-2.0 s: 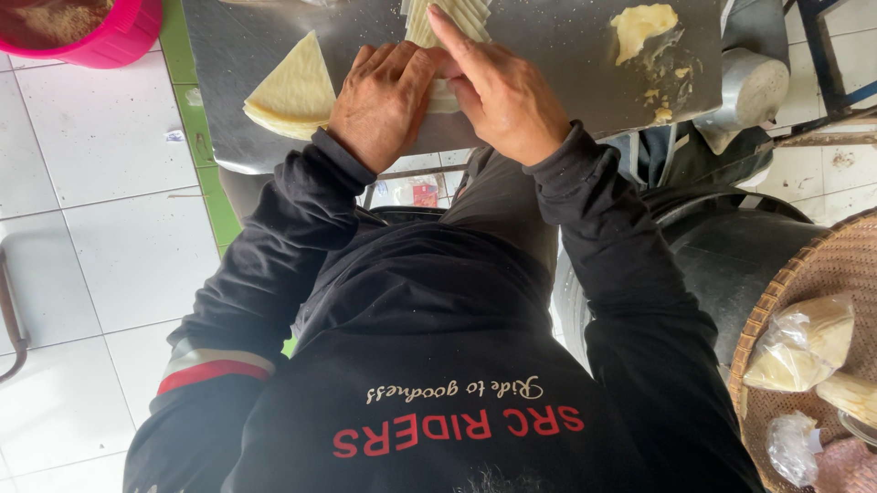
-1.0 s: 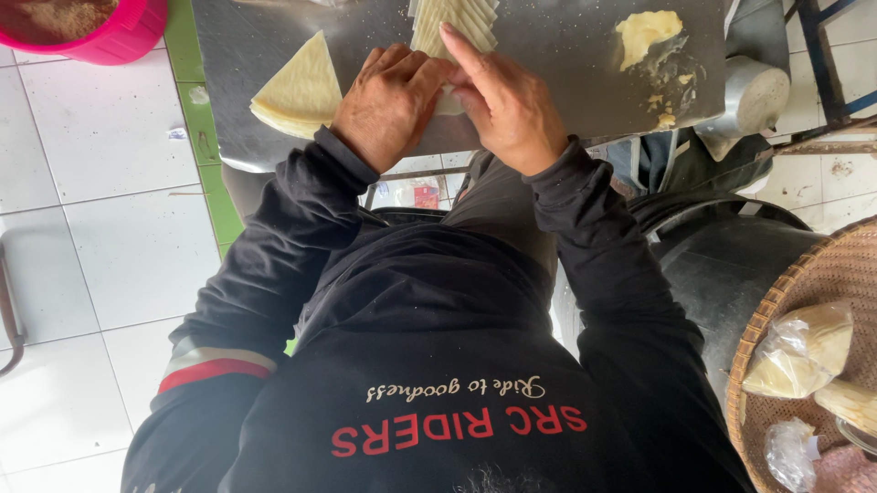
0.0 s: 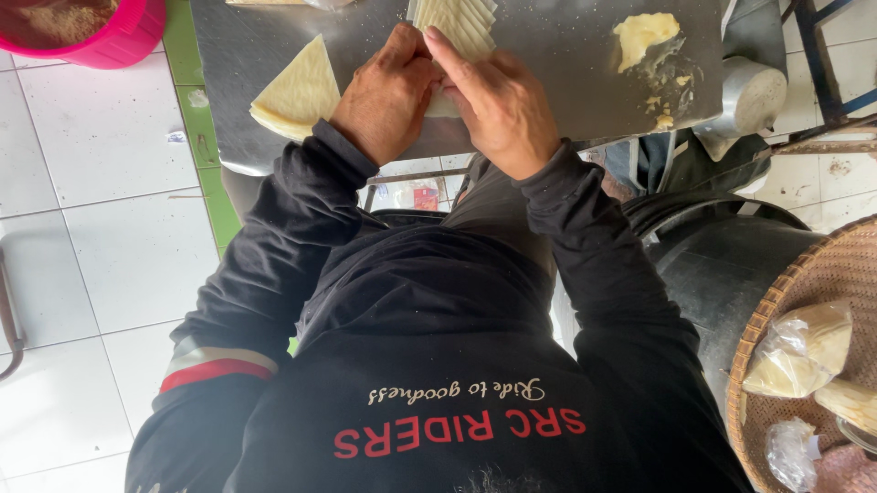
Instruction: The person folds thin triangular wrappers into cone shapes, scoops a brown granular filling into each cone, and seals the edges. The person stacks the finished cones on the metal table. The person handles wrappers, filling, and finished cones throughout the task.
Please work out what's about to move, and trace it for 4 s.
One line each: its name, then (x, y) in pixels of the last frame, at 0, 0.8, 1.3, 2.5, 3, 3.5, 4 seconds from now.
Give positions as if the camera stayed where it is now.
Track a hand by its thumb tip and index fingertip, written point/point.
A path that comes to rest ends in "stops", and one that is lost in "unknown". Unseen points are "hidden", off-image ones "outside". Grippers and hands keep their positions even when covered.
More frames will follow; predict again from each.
thin triangular pastry wrapper: (441, 77) hidden hidden (433, 41) (435, 35) hidden hidden
left hand: (435, 83)/(437, 74) (430, 75)/(438, 64) (431, 71)/(430, 56) (434, 134)/(426, 107) (428, 134)/(423, 101) (426, 136)/(421, 105) (425, 136)/(415, 110)
right hand: (450, 90)/(436, 36) (459, 75)/(433, 29) (456, 73)/(434, 22) (494, 58)/(446, 6) (460, 36)/outside unknown

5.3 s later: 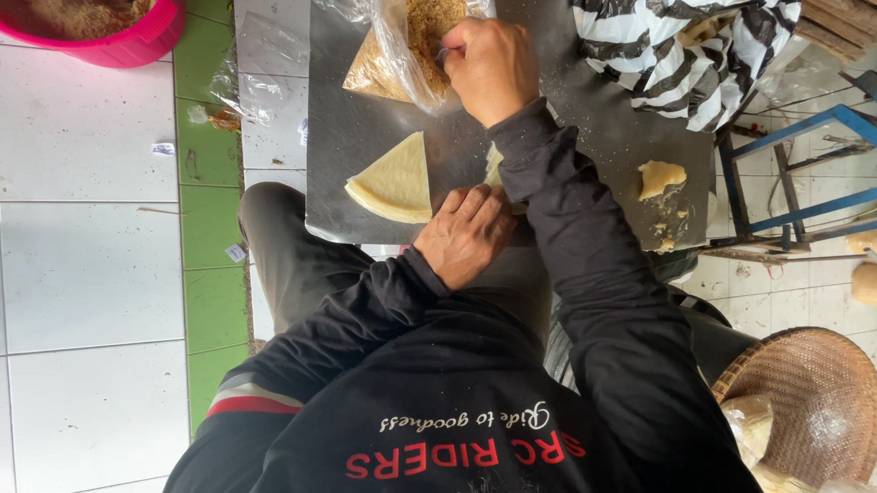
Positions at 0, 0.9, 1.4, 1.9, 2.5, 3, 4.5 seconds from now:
small pale blue plastic scoop: (443, 55) (539, 165) (528, 203) (528, 195) (520, 135) (455, 67) (540, 187)
left hand: (502, 232)/(508, 210) (498, 222)/(504, 199) (494, 218)/(497, 201) (490, 219)/(498, 197) (491, 223)/(496, 195) stops
right hand: (448, 49)/(449, 45) (547, 166)/(548, 155) (544, 200)/(533, 189) (542, 205)/(530, 194) (531, 136)/(535, 128) (461, 56)/(462, 55) (548, 185)/(551, 177)

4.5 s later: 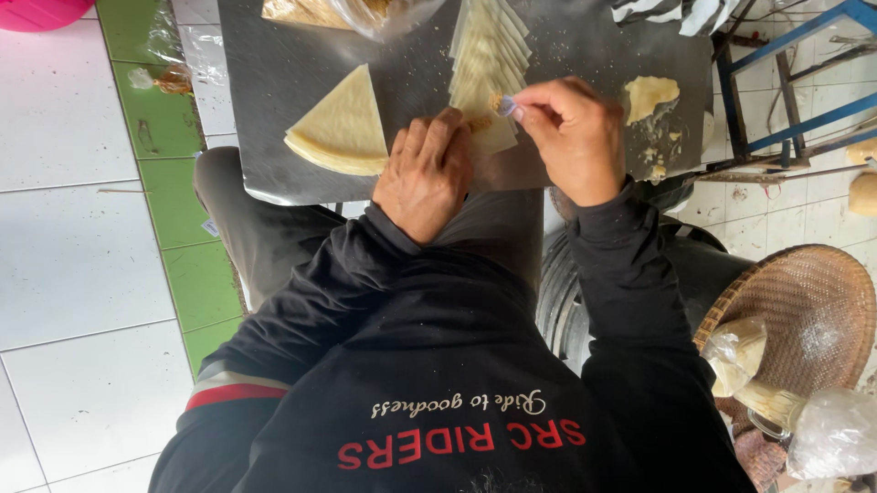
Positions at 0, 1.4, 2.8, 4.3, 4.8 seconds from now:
small pale blue plastic scoop: (506, 105) outside hidden hidden hidden
left hand: (460, 158)/(463, 122) (459, 159)/(466, 122) (457, 157)/(446, 143) (459, 144)/(462, 122) (466, 150)/(479, 122)
right hand: (517, 105)/(520, 95) (485, 18)/(492, 11) (541, 169)/(565, 137) (496, 149)/(557, 104) (475, 149)/(527, 92)

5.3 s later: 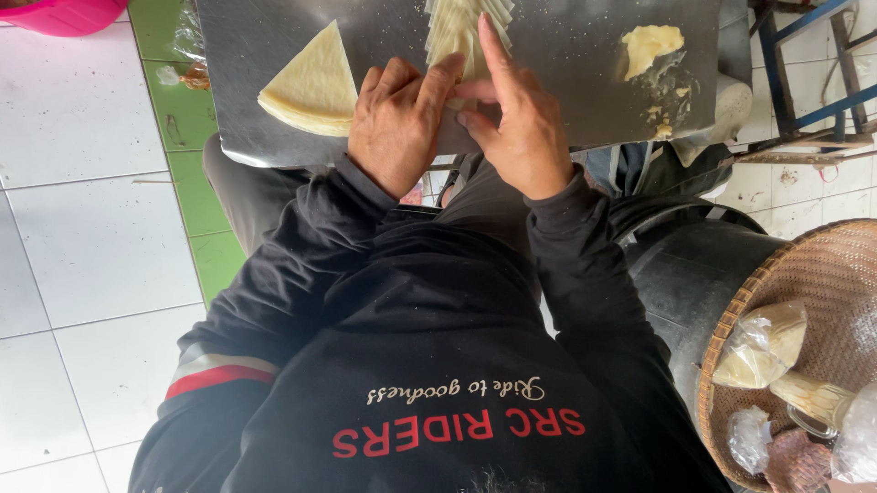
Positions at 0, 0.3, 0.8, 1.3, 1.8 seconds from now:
thin triangular pastry wrapper: (459, 85) (460, 78) (464, 71) (464, 59) (459, 45)
left hand: (437, 97)/(455, 51) (444, 87)/(454, 33) (446, 93)/(467, 58) (448, 62)/(471, 31) (449, 53)/(461, 10)
right hand: (461, 114)/(490, 19) (465, 99)/(493, 14) (476, 86)/(478, 16) (485, 60)/outside (476, 48)/outside

